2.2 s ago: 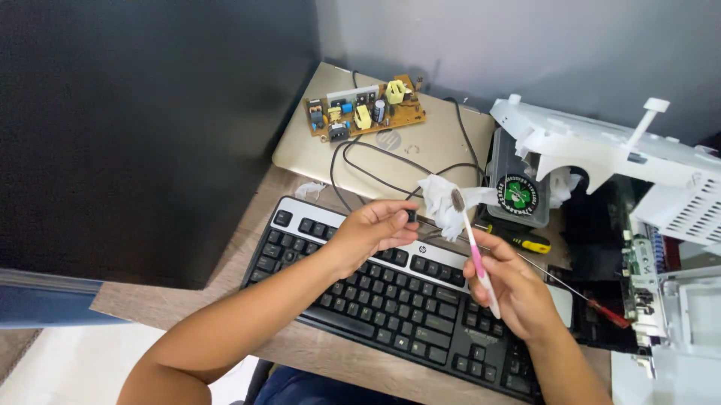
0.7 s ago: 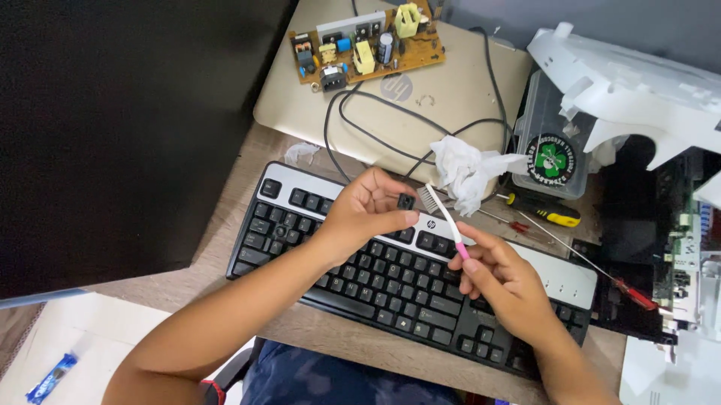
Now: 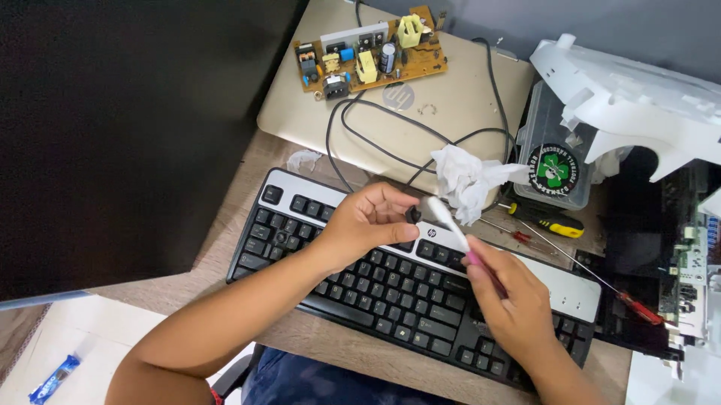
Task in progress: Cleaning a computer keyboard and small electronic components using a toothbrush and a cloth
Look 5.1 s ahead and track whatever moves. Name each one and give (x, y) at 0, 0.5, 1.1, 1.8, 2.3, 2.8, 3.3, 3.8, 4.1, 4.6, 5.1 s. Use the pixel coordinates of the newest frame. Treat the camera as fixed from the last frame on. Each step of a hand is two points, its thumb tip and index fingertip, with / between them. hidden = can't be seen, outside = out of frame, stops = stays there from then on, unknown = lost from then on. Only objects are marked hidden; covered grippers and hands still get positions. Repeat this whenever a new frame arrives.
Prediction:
pink and white toothbrush: (469, 251) (471, 246) (467, 251) (477, 247) (559, 230) (648, 259) (622, 254) (512, 240) (497, 251) (488, 239) (478, 238)
black keycap: (412, 214) (411, 212) (410, 211) (435, 231) hidden hidden hidden (457, 224) (435, 196) (437, 199) (433, 202)
left hand: (414, 235)/(413, 207) (413, 232)/(408, 208) (412, 228)/(409, 205) (407, 220)/(408, 217) (411, 220)/(416, 217) (515, 254)/(514, 257) (516, 238)/(516, 238) (456, 237)/(469, 216) (438, 213)/(445, 189) stops
right hand: (471, 272)/(467, 242) (471, 267)/(467, 237) (475, 270)/(470, 240) (473, 272)/(471, 241) (546, 255)/(563, 230) (624, 276)/(662, 255) (608, 278)/(637, 248) (516, 260)/(524, 223) (497, 263)/(494, 229) (491, 261)/(488, 229) (488, 263)/(482, 233)

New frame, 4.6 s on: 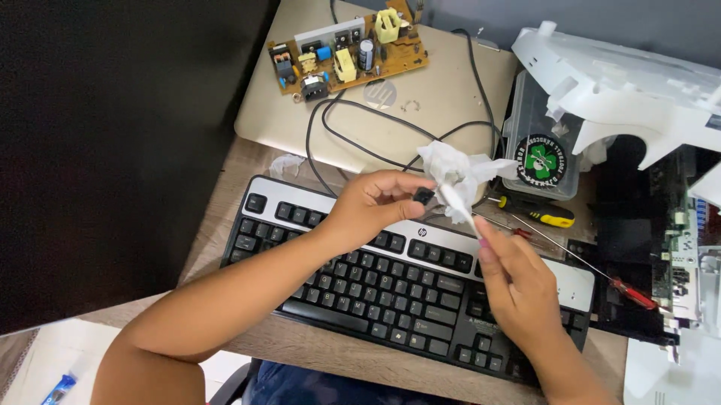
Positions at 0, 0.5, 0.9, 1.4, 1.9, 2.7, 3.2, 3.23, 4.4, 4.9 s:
pink and white toothbrush: (478, 234) (467, 234) (461, 237) (468, 236) (465, 237) (483, 234) (475, 236) stops
right hand: (482, 256)/(477, 224) (479, 259)/(471, 228) (473, 263)/(464, 231) (477, 260)/(470, 226) (477, 262)/(472, 231) (484, 255)/(481, 221) (477, 260)/(474, 225) stops

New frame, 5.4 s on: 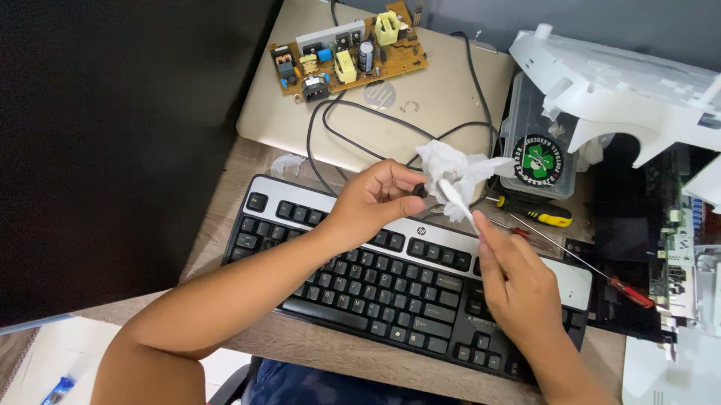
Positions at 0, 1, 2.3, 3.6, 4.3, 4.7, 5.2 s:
pink and white toothbrush: (475, 227) (460, 233) (466, 231) (472, 233) (469, 234) (464, 232) (470, 230)
right hand: (481, 250)/(476, 218) (474, 256)/(464, 227) (475, 254)/(471, 223) (477, 253)/(474, 220) (475, 255)/(471, 221) (470, 256)/(465, 223) (476, 254)/(471, 223)

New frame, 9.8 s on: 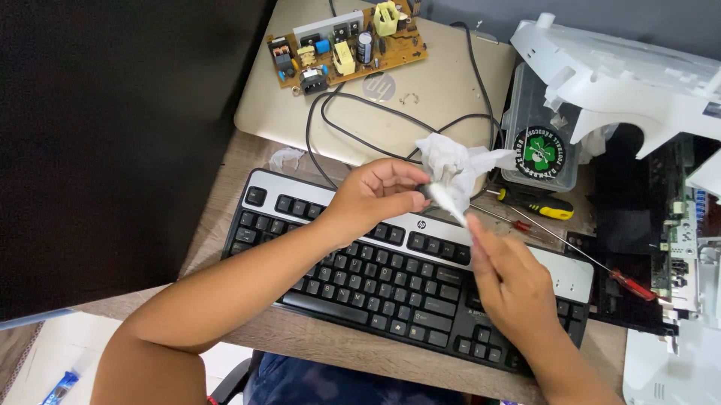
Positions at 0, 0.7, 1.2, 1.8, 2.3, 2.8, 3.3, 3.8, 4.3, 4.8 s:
black keycap: (424, 190) (451, 254) (421, 269) (318, 240) (240, 251) (245, 247) (248, 244) (254, 245) (261, 246) hidden
left hand: (421, 204)/(426, 181) (446, 261)/(454, 244) (407, 278)/(414, 262) (306, 247)/(313, 234) (210, 272)/(222, 257) (227, 274)/(235, 248) (231, 271)/(241, 246) (247, 282)/(251, 243) (266, 285)/(252, 246) (259, 240)/(258, 233)
right hand: (477, 252)/(473, 220) (475, 267)/(474, 248) (435, 278)/(435, 258) (323, 252)/(325, 231) (239, 255)/(251, 255) (254, 256)/(261, 253) (248, 255)/(263, 252) (257, 255)/(268, 252) (326, 279)/(312, 254) (457, 292)/(447, 264)

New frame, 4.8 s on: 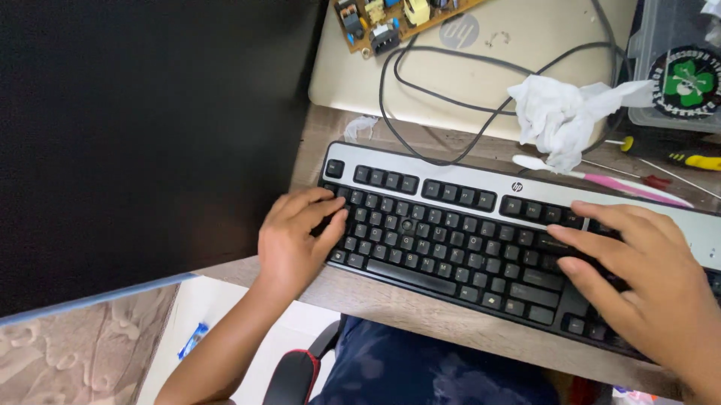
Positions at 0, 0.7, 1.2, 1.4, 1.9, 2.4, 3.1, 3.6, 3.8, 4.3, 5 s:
left hand: (343, 210)/(342, 203) (346, 211)/(345, 200) (345, 211)/(348, 205) (350, 212)/(352, 204) (353, 211)/(352, 203) (358, 236)/(348, 205) (361, 241)/(346, 206) (342, 229)/(348, 208) (343, 223)/(341, 201) (342, 224)/(345, 208) (344, 215)/(347, 207)
right hand: (567, 261)/(553, 229) (567, 270)/(558, 236) (562, 267)/(555, 234) (562, 268)/(554, 235) (562, 268)/(554, 236) (563, 270)/(553, 236) (562, 270)/(552, 237) (563, 268)/(552, 237) (562, 270)/(553, 237) stops

